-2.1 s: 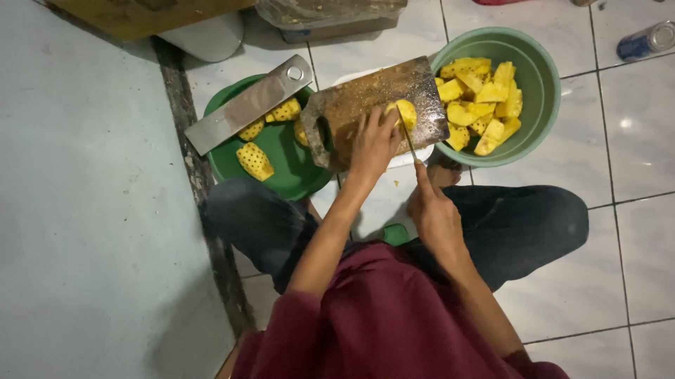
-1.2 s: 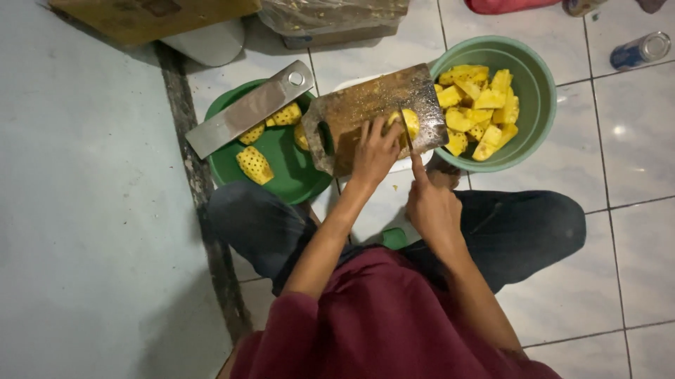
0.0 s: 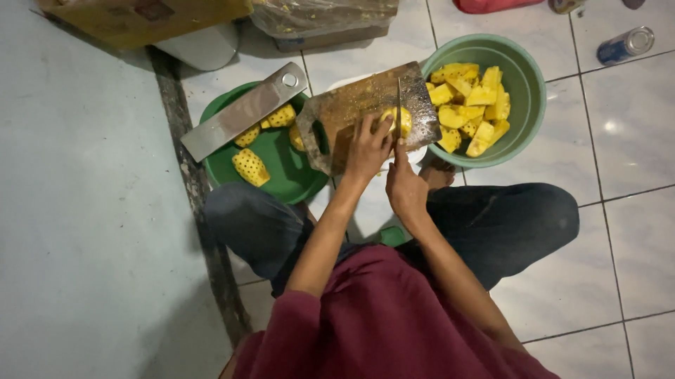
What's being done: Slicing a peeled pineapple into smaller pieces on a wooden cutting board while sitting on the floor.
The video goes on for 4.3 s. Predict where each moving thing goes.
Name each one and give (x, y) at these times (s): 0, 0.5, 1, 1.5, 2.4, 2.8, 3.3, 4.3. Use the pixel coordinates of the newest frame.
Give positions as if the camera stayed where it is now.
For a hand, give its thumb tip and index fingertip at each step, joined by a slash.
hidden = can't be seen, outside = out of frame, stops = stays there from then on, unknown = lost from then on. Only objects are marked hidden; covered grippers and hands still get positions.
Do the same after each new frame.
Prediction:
red-handled kitchen knife: (399, 126) (400, 148) (410, 174) (404, 167) (397, 114) (399, 133) stops
left hand: (388, 132)/(392, 119) (387, 134)/(393, 120) (387, 136)/(392, 120) (387, 136)/(391, 122) (385, 134)/(392, 129) (392, 139)/(394, 126) (389, 149)/(377, 121) (392, 141)/(393, 127)
right hand: (392, 167)/(400, 140) (398, 192)/(403, 160) (415, 224)/(416, 188) (408, 212)/(409, 180) (397, 152)/(399, 122) (397, 177)/(403, 142) (408, 168)/(402, 141) (407, 166)/(406, 139)

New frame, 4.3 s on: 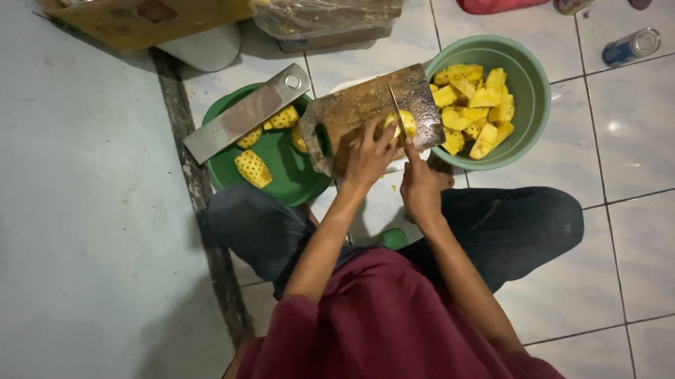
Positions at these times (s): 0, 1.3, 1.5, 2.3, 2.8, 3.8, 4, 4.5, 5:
red-handled kitchen knife: (403, 128) (423, 168) (414, 168) (412, 145) (404, 130) (399, 126) (395, 125) (406, 135) (397, 129)
right hand: (410, 164)/(408, 137) (434, 211)/(429, 180) (427, 210)/(420, 177) (429, 191)/(420, 153) (422, 170)/(412, 135) (412, 167)/(405, 132) (406, 170)/(400, 134) (416, 175)/(412, 140) (407, 172)/(404, 138)

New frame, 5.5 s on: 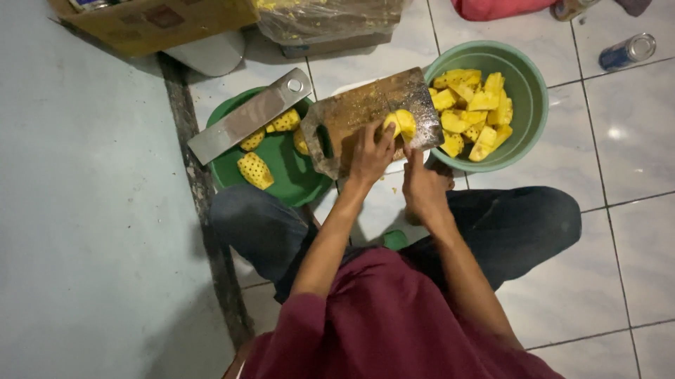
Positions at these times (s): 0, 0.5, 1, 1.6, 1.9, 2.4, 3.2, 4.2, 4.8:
red-handled kitchen knife: (404, 139) (410, 152) (405, 139) (410, 144) (412, 149) (408, 140) (416, 155) (408, 147) (400, 150)
peeled pineapple piece: (400, 125) (402, 129) (401, 126) (410, 133) (411, 136) (407, 130) (411, 135) (397, 127) (387, 127)
left hand: (392, 137)/(394, 122) (394, 137)/(398, 125) (395, 138)/(398, 126) (405, 141)/(406, 130) (405, 144)/(407, 135) (404, 140)/(402, 130) (403, 142)/(406, 132) (396, 140)/(378, 117) (386, 135)/(363, 117)
right hand: (407, 164)/(411, 153) (425, 200)/(420, 162) (414, 176)/(410, 144) (410, 177)/(411, 147) (414, 187)/(413, 155) (415, 179)/(414, 145) (425, 202)/(420, 162) (422, 180)/(417, 152) (407, 168)/(409, 155)

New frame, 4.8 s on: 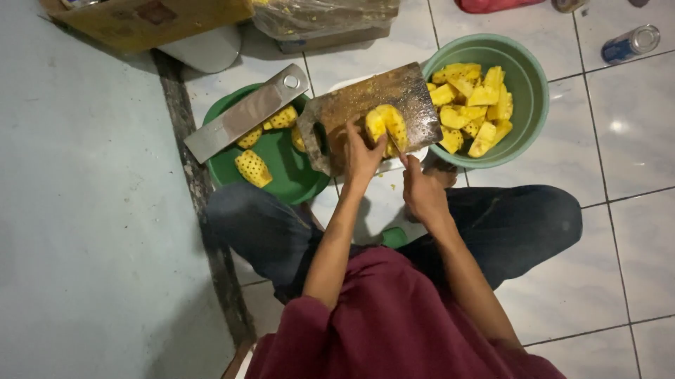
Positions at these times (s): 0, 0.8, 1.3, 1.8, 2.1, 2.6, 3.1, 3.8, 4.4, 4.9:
red-handled kitchen knife: (399, 152) (407, 135) (405, 133) (404, 127) (403, 128) (410, 126) (412, 157) (414, 161) (412, 174) (419, 175)
peeled pineapple piece: (386, 127) (397, 115) (394, 121) (395, 120) (391, 120) (393, 126) (388, 123) stops
left hand: (385, 136)/(361, 118) (393, 138)/(368, 114) (396, 149)/(386, 100) (399, 150)/(382, 102) (402, 145)/(380, 100) (396, 153)/(386, 105) (392, 154)/(371, 101) (398, 150)/(376, 99) (390, 148)/(365, 100) (389, 145)/(387, 131)
right hand: (406, 169)/(408, 156) (406, 157)/(406, 146) (413, 155)/(410, 134) (421, 151)/(414, 130) (417, 151)/(411, 133) (435, 142)/(424, 132) (430, 195)/(425, 165) (423, 197)/(422, 168) (420, 209)/(420, 181) (426, 212)/(427, 185)

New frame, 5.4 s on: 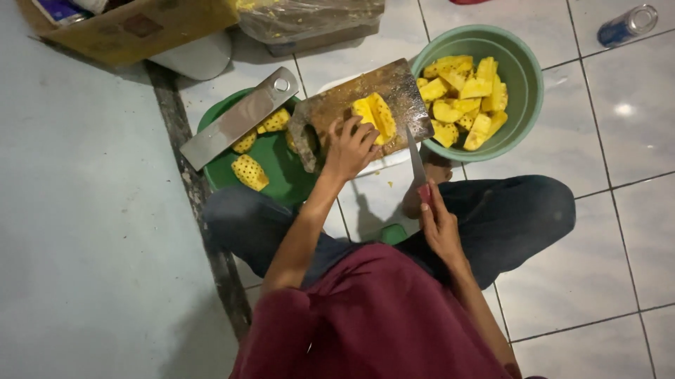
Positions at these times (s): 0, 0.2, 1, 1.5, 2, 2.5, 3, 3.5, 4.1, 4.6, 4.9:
red-handled kitchen knife: (419, 171) (418, 170) (420, 169) (423, 166) (475, 166) (398, 172) (393, 161) (380, 140) (376, 133) (384, 146) (386, 150)
left hand: (380, 145)/(377, 133) (381, 146)/(382, 133) (369, 141)/(370, 137) (367, 144)/(367, 141) (420, 112)/(420, 86) (358, 132)/(338, 118) (366, 121)/(351, 99) (366, 121)/(349, 100) (367, 124)/(351, 102) (371, 135)/(354, 104) (372, 141)/(356, 109)
right hand: (423, 208)/(428, 181) (423, 207)/(427, 180) (423, 205)/(429, 178) (426, 203)/(432, 176) (459, 200)/(477, 180) (410, 206)/(408, 175) (410, 205)/(399, 168) (393, 182)/(386, 146) (389, 174)/(383, 138) (396, 200)/(393, 160) (397, 204)/(395, 161)

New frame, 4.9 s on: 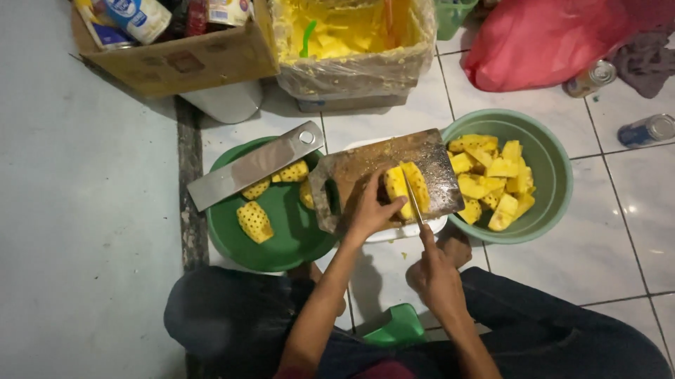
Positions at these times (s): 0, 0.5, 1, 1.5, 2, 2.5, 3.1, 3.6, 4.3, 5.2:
red-handled kitchen knife: (418, 214) (411, 202) (421, 211) (455, 197) (434, 173) (429, 208) (423, 221) (428, 225) (419, 205) (421, 202)
peeled pineapple piece: (407, 189) (408, 200) (402, 181) (409, 180) (413, 173) (403, 185) (406, 189) stops
left hand: (403, 203)/(389, 169) (406, 198)/(393, 162) (405, 188)/(375, 173) (409, 184)/(386, 162) (409, 183)/(398, 152) (400, 196)/(387, 166) (400, 204)/(392, 176) (403, 201)/(399, 182) (403, 200)/(405, 181) (404, 202)/(407, 185)
right hand: (425, 272)/(426, 227) (421, 246)/(420, 217) (427, 254)/(429, 221) (435, 232)/(456, 206) (419, 211)/(441, 179) (424, 248)/(435, 218) (436, 274)/(437, 237) (441, 276)/(441, 243) (435, 256)/(431, 221) (430, 254)/(430, 218)

